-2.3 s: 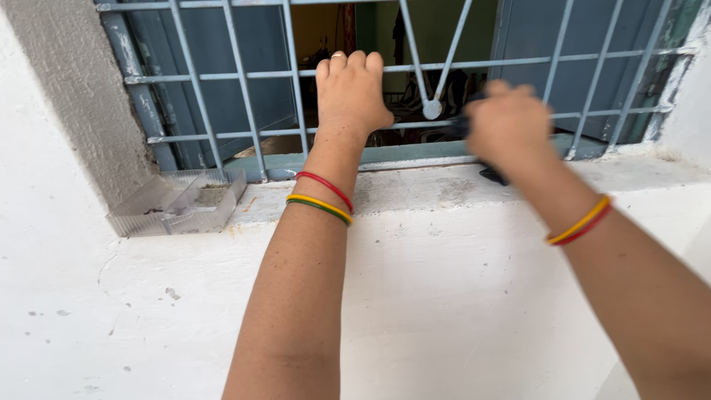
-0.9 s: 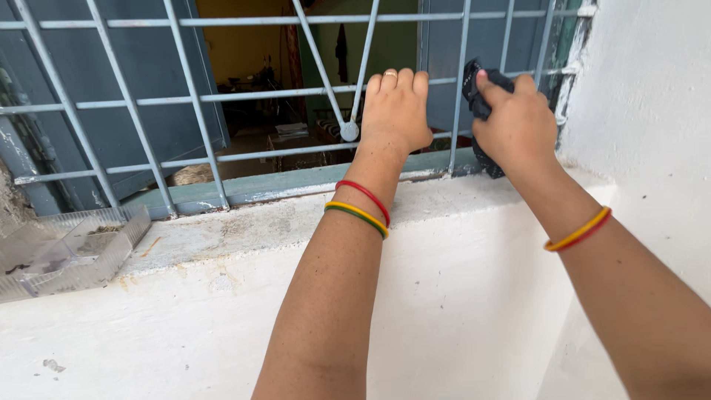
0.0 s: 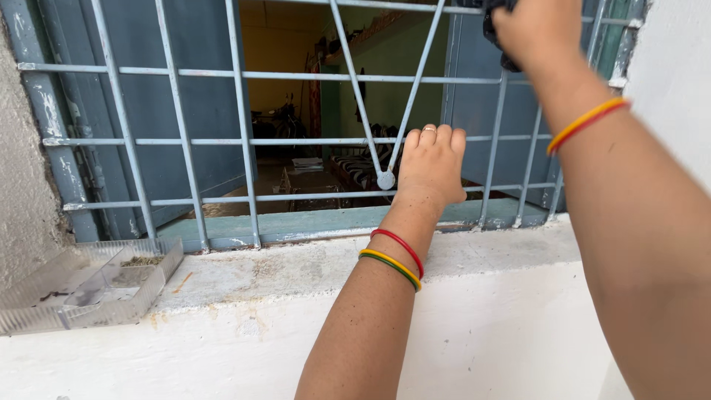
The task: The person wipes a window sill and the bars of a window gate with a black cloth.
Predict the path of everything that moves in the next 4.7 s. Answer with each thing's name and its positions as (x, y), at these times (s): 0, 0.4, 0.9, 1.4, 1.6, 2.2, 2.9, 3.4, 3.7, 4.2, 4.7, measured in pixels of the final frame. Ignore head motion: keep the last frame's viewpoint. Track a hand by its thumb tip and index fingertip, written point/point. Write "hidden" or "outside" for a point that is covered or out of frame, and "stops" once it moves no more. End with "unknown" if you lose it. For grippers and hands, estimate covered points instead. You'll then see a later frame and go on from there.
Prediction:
black cloth: (497, 24) (472, 139) (479, 39) (473, 148) (471, 184) (482, 137) (518, 66) (531, 162) (515, 80) (494, 184) (548, 88)
left hand: (449, 190)/(454, 141) (445, 185)/(449, 145) (448, 196)/(451, 146) (445, 189)/(447, 144) (445, 188)/(445, 143) (439, 182)/(445, 142) (438, 201)/(440, 139) (443, 194)/(441, 132) (442, 194)/(441, 134) (440, 195)/(436, 137) (443, 197)/(439, 139)
right hand: (502, 24)/(506, 7) (485, 171)/(485, 153) (469, 66)/(480, 44) (465, 178)/(470, 168) (472, 212)/(469, 197) (482, 157)/(492, 133) (523, 77)/(543, 31) (547, 160)/(550, 135) (509, 50)/(530, 23) (508, 200)/(510, 179) (563, 59)/(582, 25)

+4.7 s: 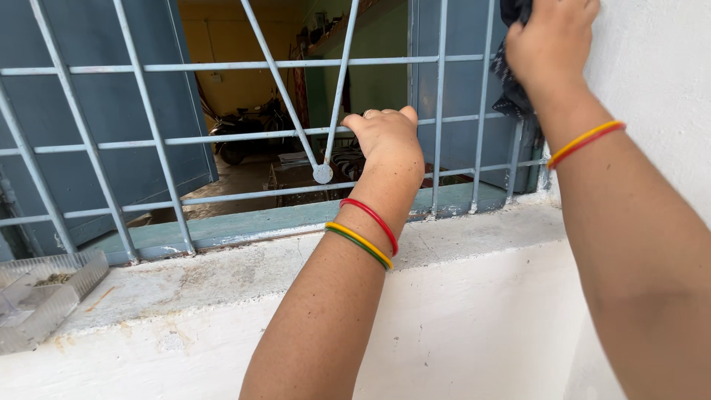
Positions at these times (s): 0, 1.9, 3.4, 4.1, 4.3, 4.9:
black cloth: (508, 61) (429, 85) (459, 125) (467, 115) (450, 140) (423, 53)
right hand: (521, 29)/outside (433, 44)/(449, 10) (467, 133)/(462, 102) (473, 90)/(481, 57) (449, 117)/(458, 85) (429, 92)/(421, 44)

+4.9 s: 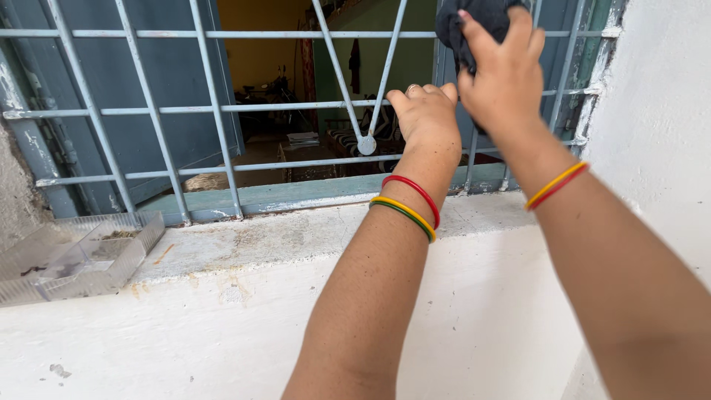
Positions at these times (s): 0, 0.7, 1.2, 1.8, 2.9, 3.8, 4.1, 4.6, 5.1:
black cloth: (467, 31) (416, 90) (407, 103) (419, 100) (452, 107) (449, 102) (425, 106) (403, 154) (412, 152)
left hand: (436, 152)/(439, 93) (374, 125)/(358, 75) (372, 139)/(361, 73) (371, 136)/(360, 72) (371, 133)/(358, 68) (370, 136)/(357, 71) (371, 136)/(359, 72) stops
right hand: (469, 70)/(467, 22) (414, 121)/(406, 94) (404, 129)/(407, 96) (424, 136)/(419, 101) (448, 123)/(447, 87) (449, 122)/(447, 88) (430, 140)/(414, 101) (410, 180)/(400, 148) (419, 179)/(410, 152)

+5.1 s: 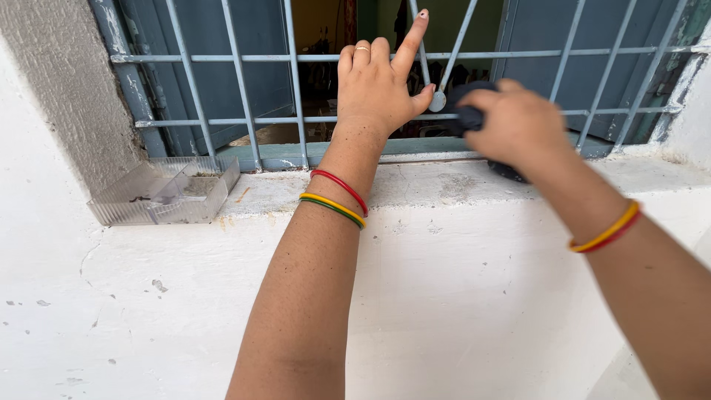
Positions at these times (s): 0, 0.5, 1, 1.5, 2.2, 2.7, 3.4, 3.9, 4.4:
black cloth: (469, 111) (478, 110) (548, 145) (543, 140) (554, 144) (591, 140) (618, 141) (624, 137) (474, 28)
left hand: (429, 90)/(424, 16) (424, 90)/(421, 13) (523, 132)/(521, 100) (475, 137)/(486, 110) (468, 164)/(484, 118) (463, 165)/(481, 122) (462, 153)/(481, 115) (474, 162)/(482, 116) (364, 53)/(355, 17)
right hand: (474, 141)/(467, 111) (485, 141)/(473, 111) (543, 138)/(556, 100) (551, 128)/(552, 98) (592, 134)/(571, 98) (600, 133)/(590, 94) (663, 140)/(637, 100) (637, 121)/(639, 88) (467, 63)/(478, 20)

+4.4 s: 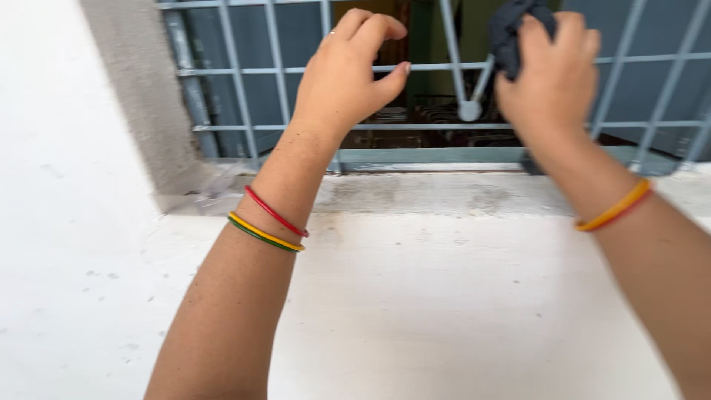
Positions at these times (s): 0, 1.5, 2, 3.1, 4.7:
black cloth: (513, 39) (278, 180) (441, 147) outside hidden
clear plastic tray: (211, 191) (252, 205) (408, 183) outside hidden
left hand: (404, 67)/(397, 34) (237, 159)/(232, 157) (396, 136)/(375, 142) (689, 255)/(689, 184) (296, 82)/(277, 29)
right hand: (506, 73)/(518, 31) (281, 227)/(270, 200) (441, 192)/(429, 170) outside unknown

